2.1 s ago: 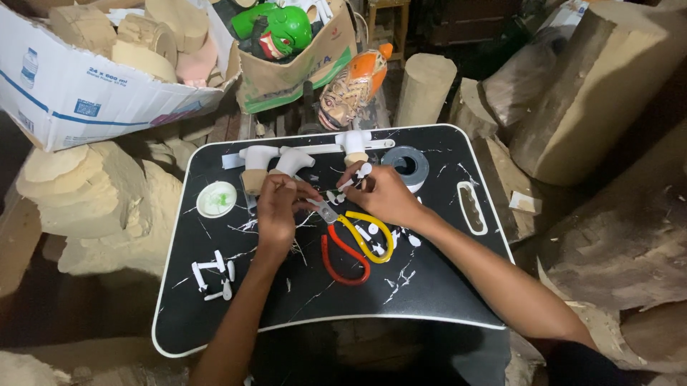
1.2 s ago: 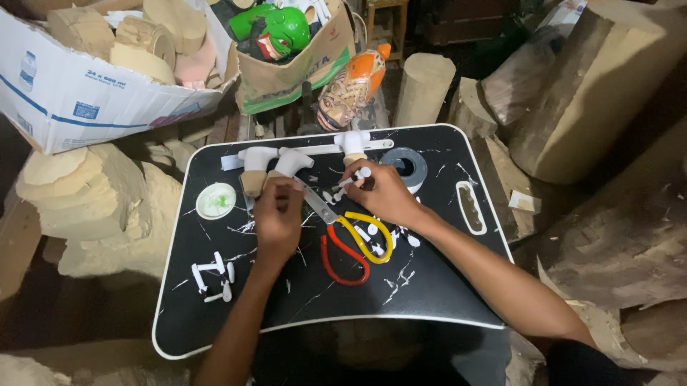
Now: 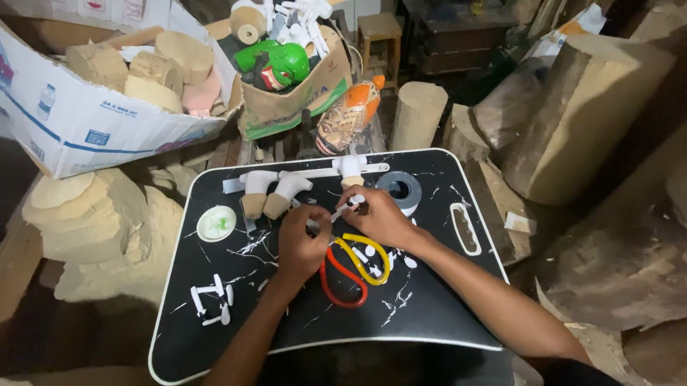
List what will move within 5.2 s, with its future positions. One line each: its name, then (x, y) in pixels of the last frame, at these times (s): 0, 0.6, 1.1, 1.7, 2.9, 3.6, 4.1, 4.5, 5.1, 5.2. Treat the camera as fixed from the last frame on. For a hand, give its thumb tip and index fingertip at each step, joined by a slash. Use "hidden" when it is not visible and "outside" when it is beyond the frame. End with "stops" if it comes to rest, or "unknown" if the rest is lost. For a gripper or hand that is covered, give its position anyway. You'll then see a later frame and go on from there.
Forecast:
left hand: (326, 217)/(327, 216) (321, 210)/(325, 210) (303, 206)/(306, 206) (315, 210)/(315, 211) (330, 221)/(332, 214) (322, 215)/(323, 215) (318, 212)/(317, 209) (327, 218)/(328, 216) (331, 220)/(336, 217) (331, 220)/(333, 218)
right hand: (343, 213)/(338, 204) (342, 212)/(340, 205) (343, 214)/(338, 205) (341, 219)/(343, 184) (336, 218)/(332, 217) (339, 215)/(338, 213) (340, 213)/(337, 211) (334, 218)/(332, 215) stops

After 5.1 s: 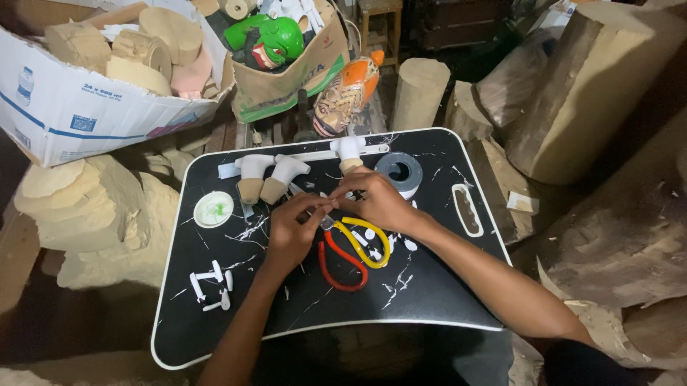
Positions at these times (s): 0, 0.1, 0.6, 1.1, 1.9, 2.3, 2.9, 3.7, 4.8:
right hand: (332, 203)/(329, 198) (332, 202)/(331, 198) (337, 202)/(333, 201) (334, 204)/(333, 204) (336, 212)/(334, 213) (336, 207)/(334, 206) (336, 199)/(327, 195) (338, 210)/(334, 209) (336, 202)/(327, 197)

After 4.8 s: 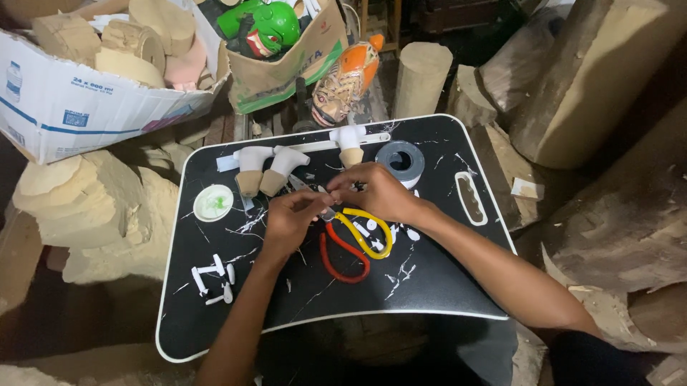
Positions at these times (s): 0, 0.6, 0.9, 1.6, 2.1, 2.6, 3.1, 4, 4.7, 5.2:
left hand: (329, 197)/(332, 194) (310, 188)/(314, 184) (333, 201)/(332, 184) (319, 189)/(321, 185) (314, 188)/(316, 184) (325, 192)/(321, 186) (311, 189)/(311, 187) (332, 199)/(336, 191) (334, 196)/(334, 182) (329, 205)/(327, 184)

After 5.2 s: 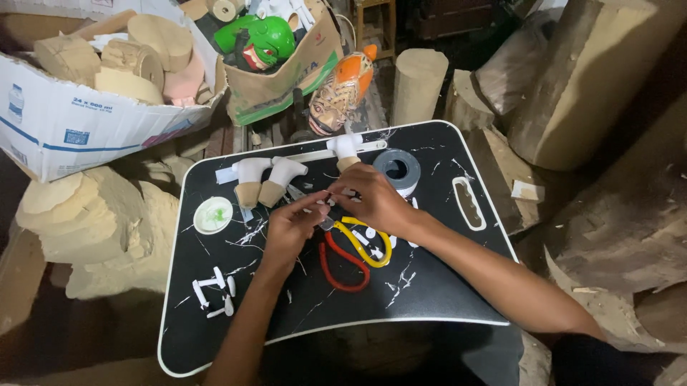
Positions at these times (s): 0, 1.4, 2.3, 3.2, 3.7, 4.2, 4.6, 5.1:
left hand: (327, 214)/(324, 193) (320, 203)/(326, 190) (331, 206)/(327, 186) (337, 214)/(333, 193) (325, 204)/(325, 191) (315, 200)/(317, 196) (303, 197)/(308, 198) (290, 192)/(295, 189)
right hand: (333, 198)/(330, 193) (330, 197)/(329, 193) (333, 186)/(329, 174) (333, 191)/(332, 188) (331, 195)/(329, 193) (326, 197)/(323, 194) (328, 197)/(325, 199) (343, 187)/(331, 178)

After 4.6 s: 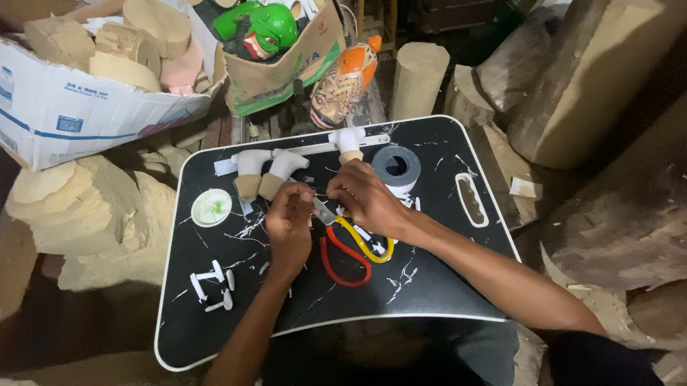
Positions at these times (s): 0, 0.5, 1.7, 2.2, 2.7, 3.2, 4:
small white jointed puppet arm on a string: (332, 189) (334, 184) (332, 189) (316, 196) (307, 194) stops
left hand: (305, 191)/(310, 193) (293, 186)/(297, 183) (341, 188)/(337, 182) (320, 197)/(319, 192) (317, 185)/(313, 184) (310, 187)/(310, 178) (311, 192)/(312, 193)
right hand: (331, 192)/(328, 194) (347, 182)/(335, 173) (345, 178)/(337, 174) (349, 171)/(346, 169) stops

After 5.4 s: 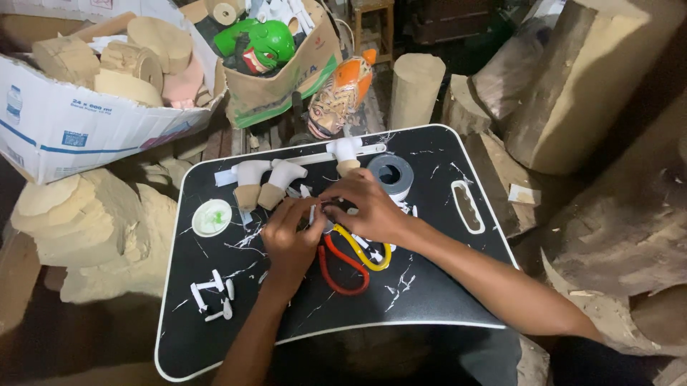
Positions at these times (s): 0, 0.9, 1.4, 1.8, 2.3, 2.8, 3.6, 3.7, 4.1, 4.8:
small white jointed puppet arm on a string: (313, 211) (313, 191) (305, 184) (307, 184) (308, 190) (304, 191) (300, 184) (299, 183) (300, 185) (309, 193)
left hand: (318, 203)/(320, 205) (324, 204)/(321, 193) (320, 199)/(316, 190) (319, 201)/(317, 188) (320, 205)/(320, 197) (311, 206)/(313, 208) (304, 196)/(302, 200) (301, 195)/(299, 197) (303, 199)/(301, 198) (321, 209)/(322, 209)

